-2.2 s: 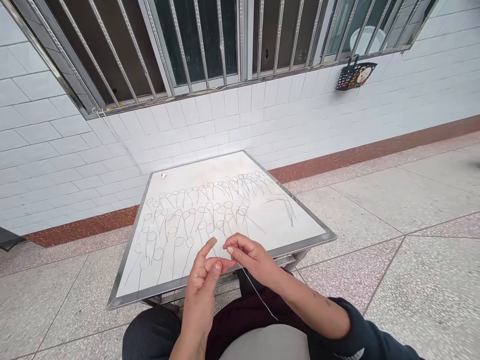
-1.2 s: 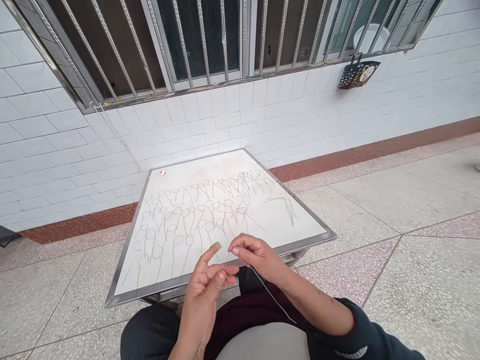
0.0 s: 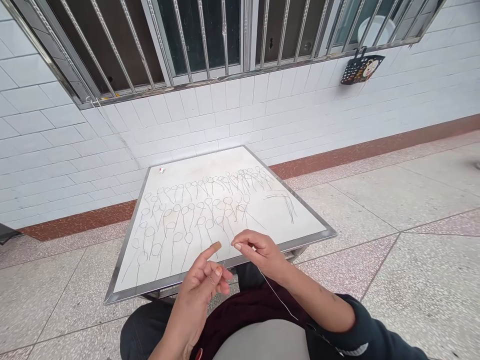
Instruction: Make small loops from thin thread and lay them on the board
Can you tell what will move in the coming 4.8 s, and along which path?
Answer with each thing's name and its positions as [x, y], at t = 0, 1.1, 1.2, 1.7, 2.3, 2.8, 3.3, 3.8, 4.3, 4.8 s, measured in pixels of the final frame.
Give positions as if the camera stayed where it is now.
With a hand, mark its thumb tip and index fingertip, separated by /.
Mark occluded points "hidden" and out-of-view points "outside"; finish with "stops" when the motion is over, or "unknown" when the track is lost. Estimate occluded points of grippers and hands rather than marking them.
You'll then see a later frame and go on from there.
thin pale thread: [266, 282] [259, 280] [259, 278] [253, 277] [256, 281] [255, 272] [246, 273] [248, 267] [225, 238] [225, 241]
left hand: [219, 264]/[218, 244] [216, 260]/[210, 238] [217, 258]/[212, 237] [215, 249]/[214, 231] [219, 249]/[215, 227] [204, 236]/[205, 224] [221, 236]/[213, 217] [222, 232]/[215, 211] [222, 232]/[217, 214] [221, 233]/[218, 216]
right hand: [236, 245]/[233, 249] [228, 259]/[224, 257] [227, 258]/[223, 258] [225, 252]/[219, 254] [228, 252]/[223, 255] [232, 233]/[231, 236] [226, 242]/[224, 242] [228, 237]/[226, 239] [228, 240]/[226, 244] [230, 243]/[226, 248]

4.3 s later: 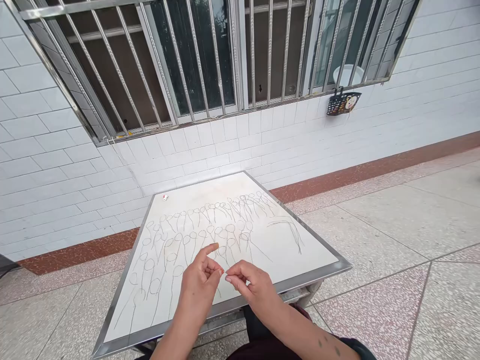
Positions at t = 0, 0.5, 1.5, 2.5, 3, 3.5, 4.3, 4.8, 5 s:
thin pale thread: [227, 275] [226, 278] [226, 287] [225, 286] [225, 289] [227, 290] [224, 291] [228, 292] [224, 300]
left hand: [223, 267]/[219, 246] [222, 269]/[219, 249] [222, 278]/[224, 251] [219, 278]/[227, 257] [215, 277]/[227, 255] [220, 283]/[232, 262] [215, 281]/[228, 261] [193, 280]/[185, 252] [203, 297]/[193, 275]
right hand: [230, 277]/[229, 281] [232, 280]/[228, 286] [229, 294]/[227, 293] [231, 291]/[225, 291] [230, 296]/[225, 293] [230, 295]/[228, 302] [231, 294]/[222, 296] [234, 288]/[227, 296] [234, 290]/[227, 301]

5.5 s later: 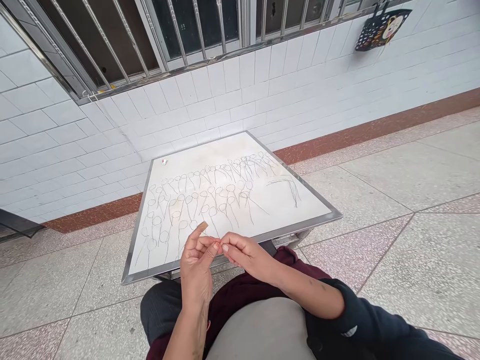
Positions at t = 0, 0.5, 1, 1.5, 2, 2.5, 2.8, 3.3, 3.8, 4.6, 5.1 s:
thin pale thread: [221, 246] [220, 244] [216, 247] [218, 247] [216, 249] [217, 251] [216, 249] [234, 276] [230, 255] [281, 179] [278, 176]
left hand: [216, 243]/[205, 224] [218, 241]/[201, 224] [211, 241]/[199, 223] [215, 240]/[200, 225] [212, 242]/[201, 228] [213, 242]/[203, 229] [211, 242]/[203, 228] [225, 253]/[206, 229] [231, 260]/[219, 236] [235, 265]/[229, 252] [233, 263]/[229, 253]
right hand: [223, 247]/[223, 256] [222, 247]/[225, 254] [219, 248]/[218, 256] [219, 247]/[222, 259] [222, 253]/[219, 258] [220, 252]/[221, 258] [221, 249]/[220, 251] [218, 241]/[213, 244] [223, 215]/[222, 220] [282, 184]/[283, 185] [281, 176]/[279, 176]

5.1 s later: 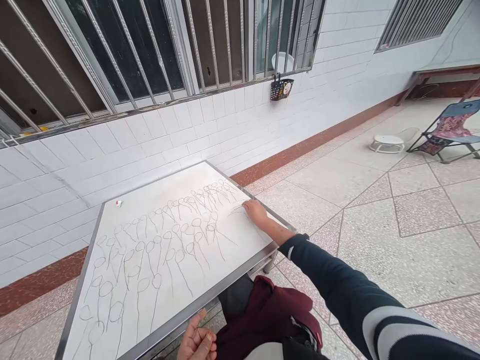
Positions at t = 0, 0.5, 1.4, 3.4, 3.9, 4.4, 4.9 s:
left hand: [209, 330]/[205, 312] outside/[200, 359] outside/[212, 350] outside/[242, 354] outside outside outside
right hand: [242, 205]/[241, 206] [226, 313]/[225, 317] [253, 238]/[252, 238] [306, 283]/[310, 281] [315, 301]/[326, 306] [311, 295]/[320, 301] [259, 346]/[255, 354]

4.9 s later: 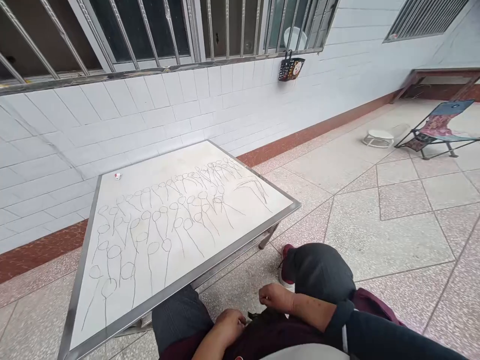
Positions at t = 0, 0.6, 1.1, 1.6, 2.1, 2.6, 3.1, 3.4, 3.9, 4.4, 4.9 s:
thin pale thread: hidden hidden [241, 213] [226, 218] [215, 262] [225, 252] [226, 255] [229, 256] [245, 270] [245, 274] [248, 283]
left hand: [250, 325]/[248, 320] [225, 311]/[228, 304] [240, 300]/[243, 293] [200, 250]/[195, 239] [197, 252]/[196, 244] [220, 256]/[218, 249] [223, 260]/[219, 245] [229, 267]/[221, 244] [237, 291]/[228, 258] [240, 297]/[235, 264] [247, 300]/[241, 270]
right hand: [261, 299]/[257, 306] [236, 213]/[235, 212] [242, 210]/[242, 211] [229, 222]/[228, 223] [223, 273]/[220, 262] [230, 258]/[224, 253] [233, 252]/[228, 247] [242, 246]/[233, 243] [256, 256]/[245, 262] [261, 262]/[248, 263] [262, 275]/[250, 275]

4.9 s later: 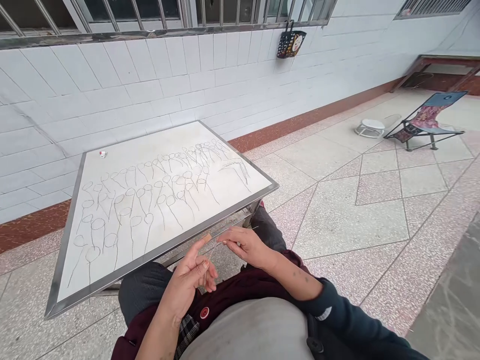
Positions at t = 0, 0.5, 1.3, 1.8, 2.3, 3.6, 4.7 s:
thin pale thread: [214, 247] [223, 262] [223, 265] [223, 250] [213, 240] [215, 226] [215, 222]
left hand: [209, 258]/[210, 238] [220, 273]/[218, 245] [225, 269]/[222, 245] [214, 267]/[214, 246] [217, 243]/[210, 219] [205, 232]/[202, 207] [210, 225]/[204, 202]
right hand: [227, 241]/[217, 242] [234, 254]/[222, 263] [234, 256]/[223, 265] [236, 242]/[225, 250] [221, 237]/[212, 241] [223, 221]/[219, 223] [222, 221]/[219, 224]

